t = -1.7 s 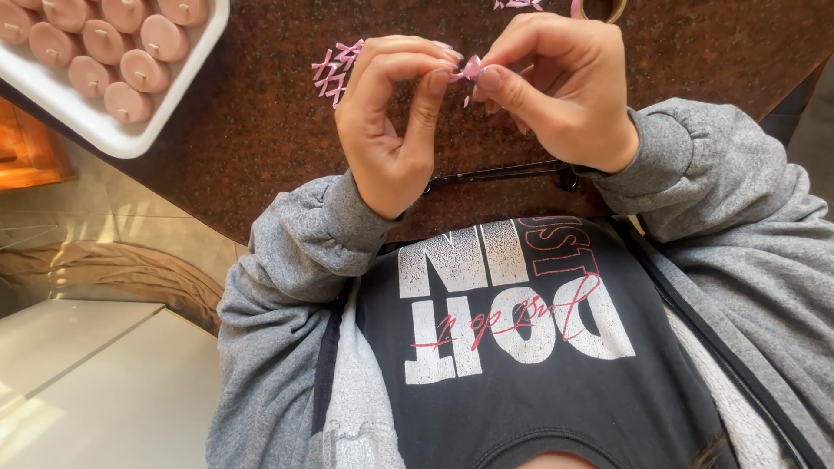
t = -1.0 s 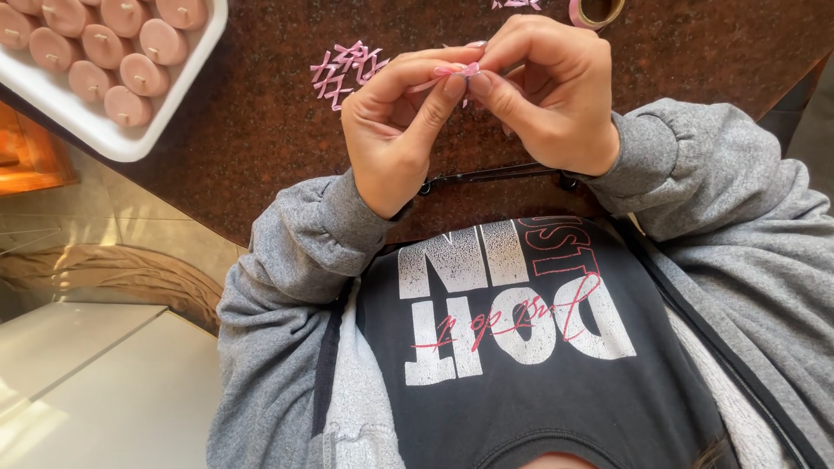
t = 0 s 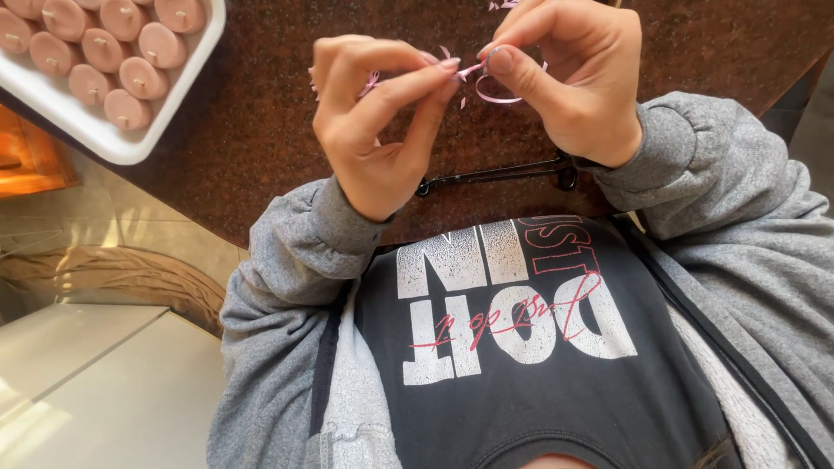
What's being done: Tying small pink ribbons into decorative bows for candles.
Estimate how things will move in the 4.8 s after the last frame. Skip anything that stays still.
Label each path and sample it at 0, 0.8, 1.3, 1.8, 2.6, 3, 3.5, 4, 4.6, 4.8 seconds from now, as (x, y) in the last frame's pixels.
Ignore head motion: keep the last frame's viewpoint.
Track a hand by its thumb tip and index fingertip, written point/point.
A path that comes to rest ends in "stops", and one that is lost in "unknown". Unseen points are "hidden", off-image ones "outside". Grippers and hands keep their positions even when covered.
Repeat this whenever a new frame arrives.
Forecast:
small pink ribbon bow: (465, 73) (462, 83) (476, 71) (472, 103) (452, 82) (454, 84) (452, 95) (458, 104) (453, 86) (452, 89)
long pink ribbon strand: (495, 99) (490, 104) (526, 59) (510, 93) (487, 36) (488, 41) (482, 45) (538, 99) (507, 115) (507, 115)
left hand: (450, 74)/(450, 60) (445, 79)/(449, 93) (437, 71)/(451, 60) (474, 117)/(478, 106) (451, 88)/(450, 81) (451, 92)/(452, 87) (453, 105)/(451, 97) (457, 114)/(452, 109) (446, 92)/(451, 89) (455, 100)/(457, 96)
right hand: (488, 50)/(494, 56) (479, 65)/(483, 77) (477, 63)/(488, 72) (468, 100)/(495, 107) (471, 89)/(506, 85) (462, 110)/(487, 116) (470, 105)/(490, 113) (469, 91)/(453, 74) (458, 73)/(471, 78) (458, 75)/(471, 81)

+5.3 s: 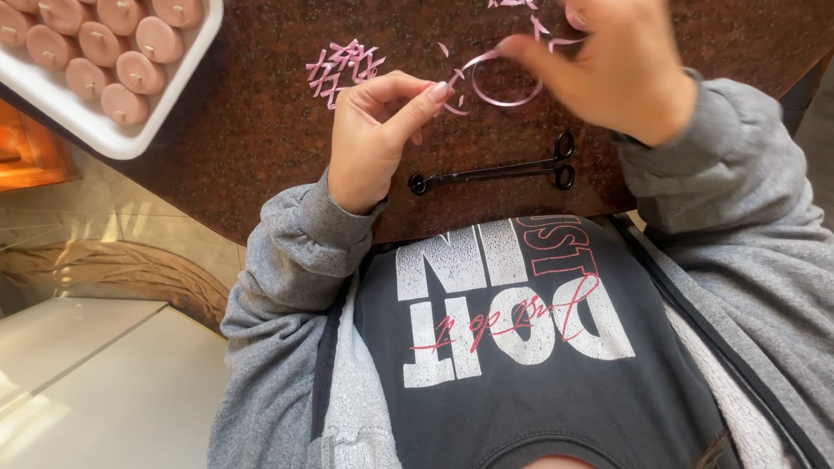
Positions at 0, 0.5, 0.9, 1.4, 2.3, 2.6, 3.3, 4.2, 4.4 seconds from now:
small pink ribbon bow: (450, 85) (421, 89) (420, 93) (427, 112) (430, 105) (428, 107) (426, 107) (416, 107) (414, 107)
black wick trimmer scissors: (493, 172) (493, 172) (558, 138) (511, 141) (508, 137) (507, 139) (511, 135) (516, 159) (519, 155)
long pink ribbon strand: (507, 102) (508, 93) (516, 87) (509, 102) (505, 93) (504, 96) (483, 78) stops
left hand: (445, 91)/(447, 99) (413, 95)/(418, 89) (410, 103)/(418, 93) (420, 114)/(433, 102) (427, 111)/(433, 101) (424, 112)/(428, 107) (423, 111)/(430, 104) (416, 108)/(382, 87) (419, 110)/(382, 89)
right hand: (507, 46)/(511, 12) (571, 168)/(550, 147) (628, 200)/(605, 149) (584, 192)/(579, 136) (578, 187)/(567, 157) (581, 189)/(569, 157) (574, 176)/(578, 158) (598, 212)/(581, 154) (604, 207)/(586, 150)

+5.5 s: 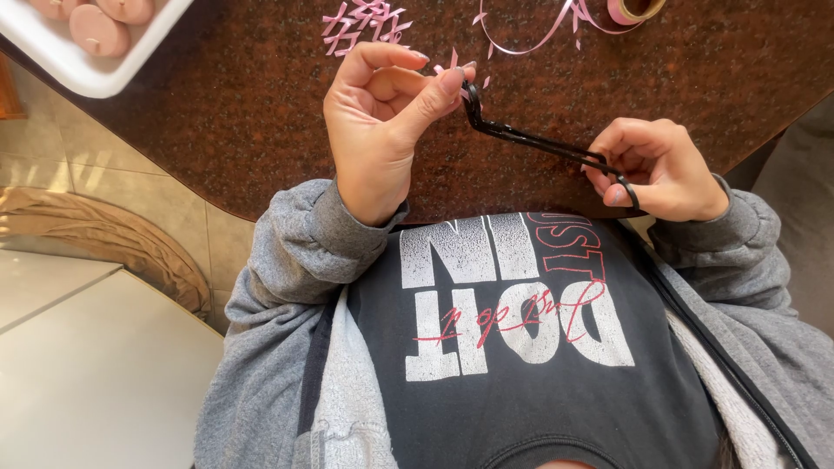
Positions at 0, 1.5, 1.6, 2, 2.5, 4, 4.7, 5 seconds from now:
small pink ribbon bow: (451, 70) (375, 96) (377, 96) (358, 84) stops
black wick trimmer scissors: (542, 143) (616, 84) (618, 84) (607, 85) (516, 149) stops
left hand: (455, 82)/(417, 70) (394, 141)/(373, 105) (413, 152)/(379, 101) (414, 155)/(370, 100) (449, 188)/(435, 181) (437, 175)/(410, 193) (440, 176)/(416, 191) (437, 173)/(414, 186)
right hand: (604, 199)/(595, 173) (644, 163)/(637, 130) (646, 163)/(639, 130) (630, 162)/(633, 129) (574, 154)/(580, 141) (491, 72)/(510, 46) (502, 62)/(518, 39) (504, 61)/(520, 40)

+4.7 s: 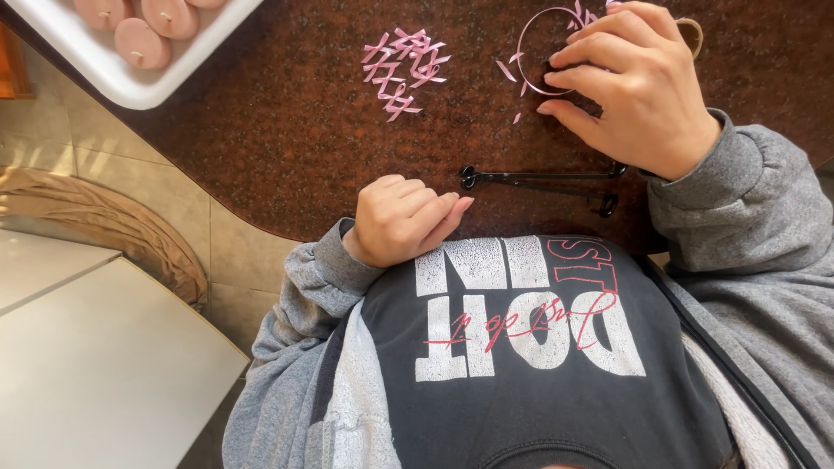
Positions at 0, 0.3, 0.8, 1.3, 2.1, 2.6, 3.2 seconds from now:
pile of pink ribbon bows: (404, 65) (404, 65) (404, 65) (401, 69) (395, 59) (398, 47) (392, 44)
left hand: (469, 200)/(444, 212) (466, 197)/(443, 207) (400, 133)/(330, 54) (408, 165)/(388, 87) (408, 169)/(384, 76) (425, 143)/(405, 44) (418, 130)/(398, 52)

